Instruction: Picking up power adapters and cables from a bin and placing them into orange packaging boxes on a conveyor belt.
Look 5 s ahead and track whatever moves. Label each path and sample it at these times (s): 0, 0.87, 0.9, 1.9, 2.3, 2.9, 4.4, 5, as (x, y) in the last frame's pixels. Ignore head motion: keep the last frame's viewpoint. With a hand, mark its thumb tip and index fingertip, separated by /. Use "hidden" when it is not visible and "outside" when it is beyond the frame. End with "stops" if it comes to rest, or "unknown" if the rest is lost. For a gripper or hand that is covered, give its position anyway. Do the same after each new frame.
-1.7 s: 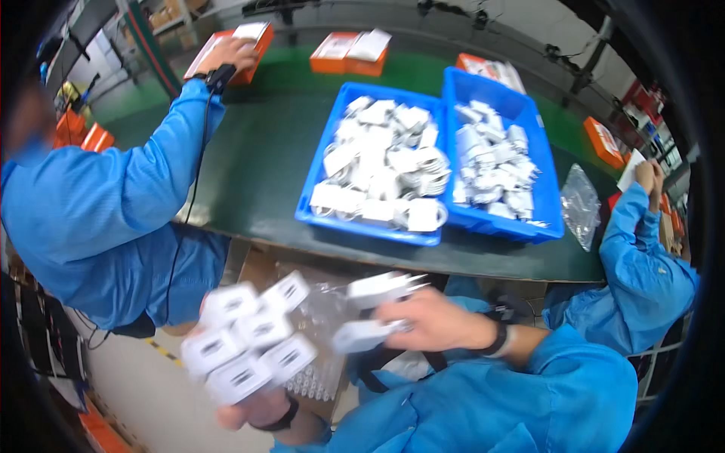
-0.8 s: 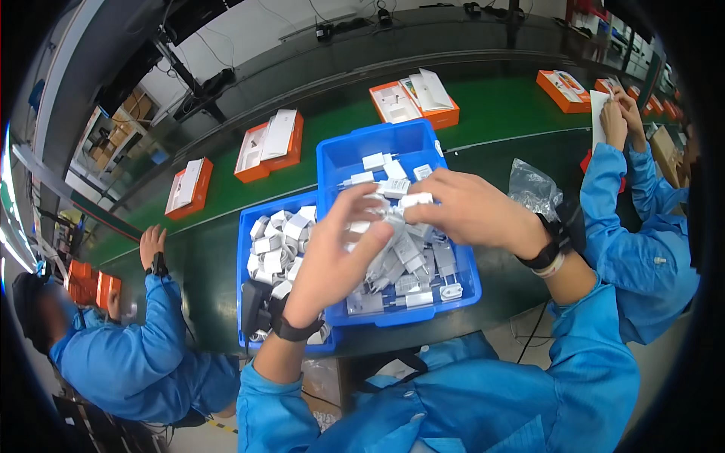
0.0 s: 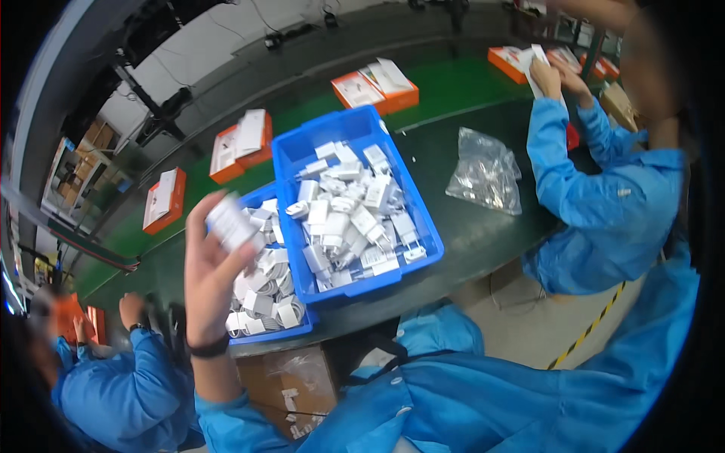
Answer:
white power adapter: (231, 224) (358, 66) (361, 67) hidden hidden hidden hidden hidden
coiled white cable: hidden (258, 208) (258, 208) (228, 222) (246, 186) (324, 150) (444, 73) hidden
left hand: (254, 246)/(220, 194) (273, 207)/(271, 177) (266, 218)/(264, 192) (260, 237)/(243, 216) (248, 199)/(232, 185) (286, 185)/(285, 169) (251, 190)/(255, 187) (253, 192)/(256, 189)

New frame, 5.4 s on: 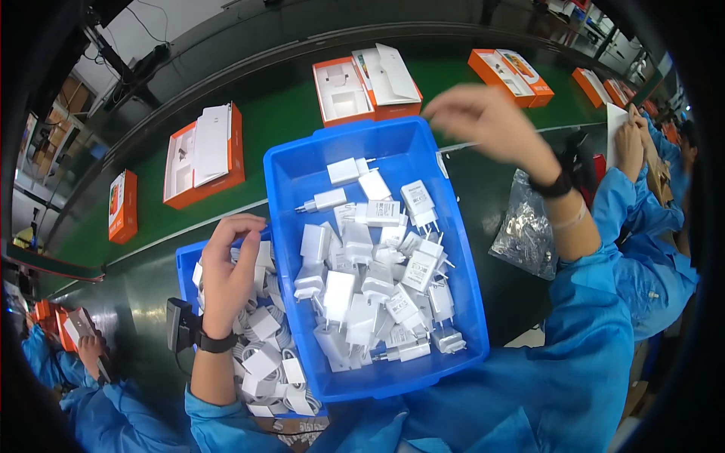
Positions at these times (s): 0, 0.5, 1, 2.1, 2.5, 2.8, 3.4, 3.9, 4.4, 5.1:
white power adapter: (379, 213) (390, 191) (291, 232) (394, 62) hidden hidden hidden hidden hidden hidden
coiled white cable: hidden hidden hidden hidden (227, 265) (227, 258) (243, 194) (461, 76) (464, 83) hidden
left hand: (254, 233)/(260, 227) (265, 230)/(269, 217) (287, 258)/(290, 212) (275, 255)/(282, 236) (189, 218)/(196, 213) (209, 219)/(213, 214) (206, 219)/(211, 216) (208, 222)/(212, 222) stops
right hand: (451, 115)/(443, 108) (409, 209)/(400, 182) (315, 256)/(273, 214) (404, 70)/(391, 59) (283, 181)/(264, 179) (263, 264)/(260, 260) (278, 185)/(264, 166) (473, 90)/(466, 73) (472, 92)/(462, 78) (401, 193)/(371, 171)

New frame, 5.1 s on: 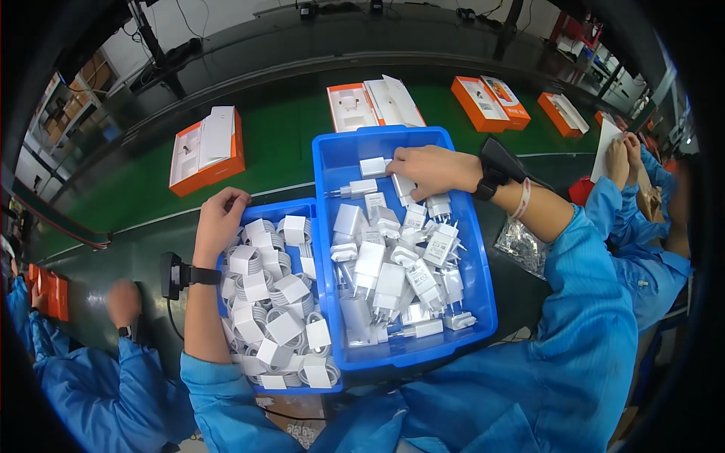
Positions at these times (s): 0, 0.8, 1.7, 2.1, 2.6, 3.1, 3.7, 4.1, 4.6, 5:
white power adapter: (404, 188) (393, 188) (393, 81) (400, 91) (413, 91) hidden hidden hidden hidden hidden
coiled white cable: hidden hidden (258, 230) (258, 230) (258, 230) (258, 230) (259, 233) (271, 198) (477, 113) hidden
right hand: (416, 193)/(392, 172) (408, 185)/(382, 183) (404, 88)/(392, 68) (412, 96)/(402, 81) (424, 98)/(413, 81) (389, 88)/(382, 83) (288, 232)/(286, 227) (303, 202)/(290, 180) (476, 123)/(473, 107) (484, 130)/(479, 115)

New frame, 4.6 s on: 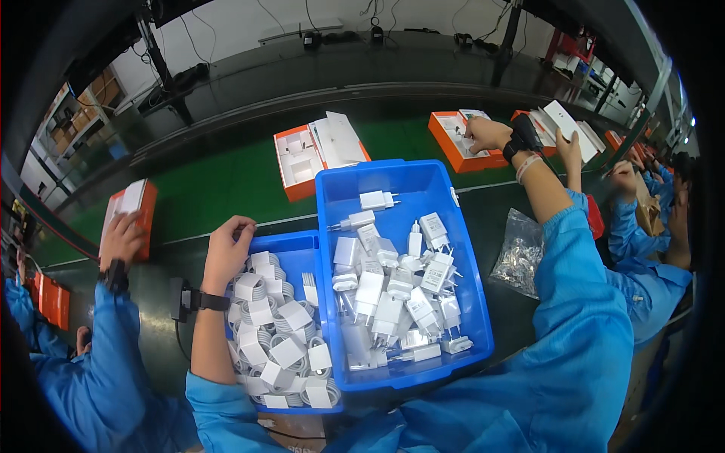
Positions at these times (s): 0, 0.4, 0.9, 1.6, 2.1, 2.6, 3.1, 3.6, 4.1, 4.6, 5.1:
white power adapter: (434, 231) (434, 231) (434, 231) (420, 210) (342, 125) (360, 130) (371, 134) hidden hidden hidden hidden
coiled white cable: (265, 266) (262, 265) (264, 265) (284, 263) (289, 262) (291, 258) (293, 257) (276, 239) (282, 253) (329, 159) (430, 145)
left hand: (251, 229)/(253, 226) (268, 286)/(259, 269) (270, 275)/(253, 257) (285, 268)/(264, 251) (289, 269)/(274, 257) (287, 267)/(278, 256) (288, 264)/(282, 254) (274, 248)/(265, 224) (259, 244)/(274, 223) (254, 241)/(270, 223) (249, 240)/(266, 235)
right hand: (471, 152)/(468, 136) (479, 158)/(475, 144) (441, 176)/(430, 169) (438, 213)/(416, 190) (357, 130)/(341, 116) (371, 136)/(361, 126) (370, 132)/(369, 131) (286, 246)/(276, 233) (296, 265)/(272, 249) (345, 175)/(334, 154) (437, 157)/(426, 143)

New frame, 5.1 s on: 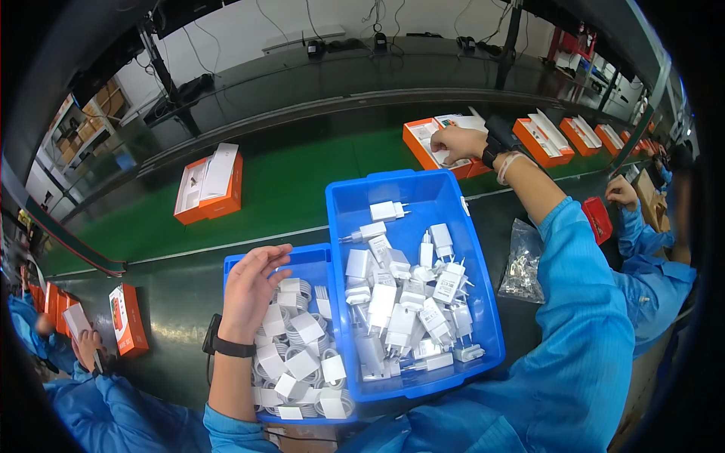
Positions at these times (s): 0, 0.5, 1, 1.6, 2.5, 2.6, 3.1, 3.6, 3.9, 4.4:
white power adapter: (450, 281) (450, 281) (450, 281) (451, 282) (256, 240) (253, 241) (249, 148) (269, 145) (276, 147) hidden
left hand: (263, 254)/(280, 249) (270, 255)/(286, 253) (268, 253)/(285, 252) (275, 249)/(290, 249) (243, 240)/(272, 214) (240, 238)/(262, 214) (282, 254)/(280, 245) (299, 271)/(292, 262) (297, 270)/(289, 261) (243, 254)/(245, 244)
right hand: (450, 164)/(438, 150) (463, 167)/(452, 155) (438, 166)/(433, 162) (457, 295)/(444, 258) (268, 255)/(243, 213) (266, 246)/(244, 213) (257, 151)/(243, 132) (274, 146)/(270, 135) (282, 150)/(277, 142) (252, 211)/(250, 207)

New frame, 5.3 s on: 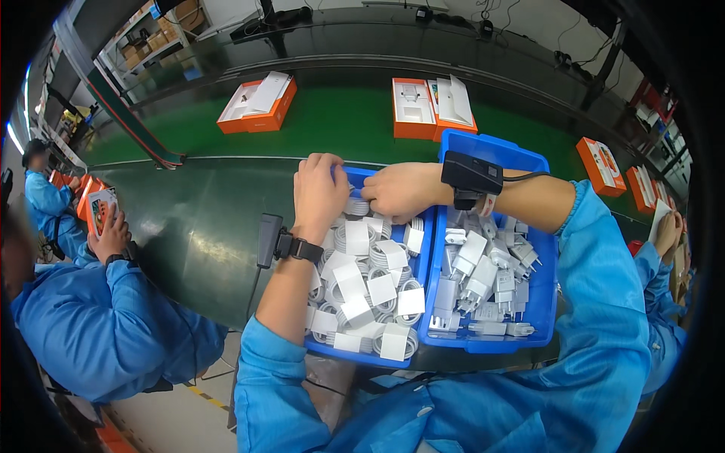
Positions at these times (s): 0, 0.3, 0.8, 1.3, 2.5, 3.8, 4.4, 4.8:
white power adapter: (457, 210) (457, 210) (457, 210) (457, 210) (456, 218) (451, 211) (455, 207) (425, 73)
coiled white cable: (382, 215) (411, 118) (435, 115) hidden hidden hidden hidden hidden
left hand: (336, 169)/(337, 165) (340, 169)/(342, 165) (342, 172)/(344, 167) (344, 174)/(344, 168) (342, 170)/(343, 163) (347, 180)/(346, 165) (349, 180)/(347, 163) (355, 185)/(352, 167)
right hand: (391, 215)/(384, 205) (413, 133)/(410, 115) (439, 121)/(439, 109) (447, 127)/(445, 117) (454, 241)/(449, 202) (452, 232)/(445, 198) (456, 228)/(449, 191) (429, 98)/(417, 52)

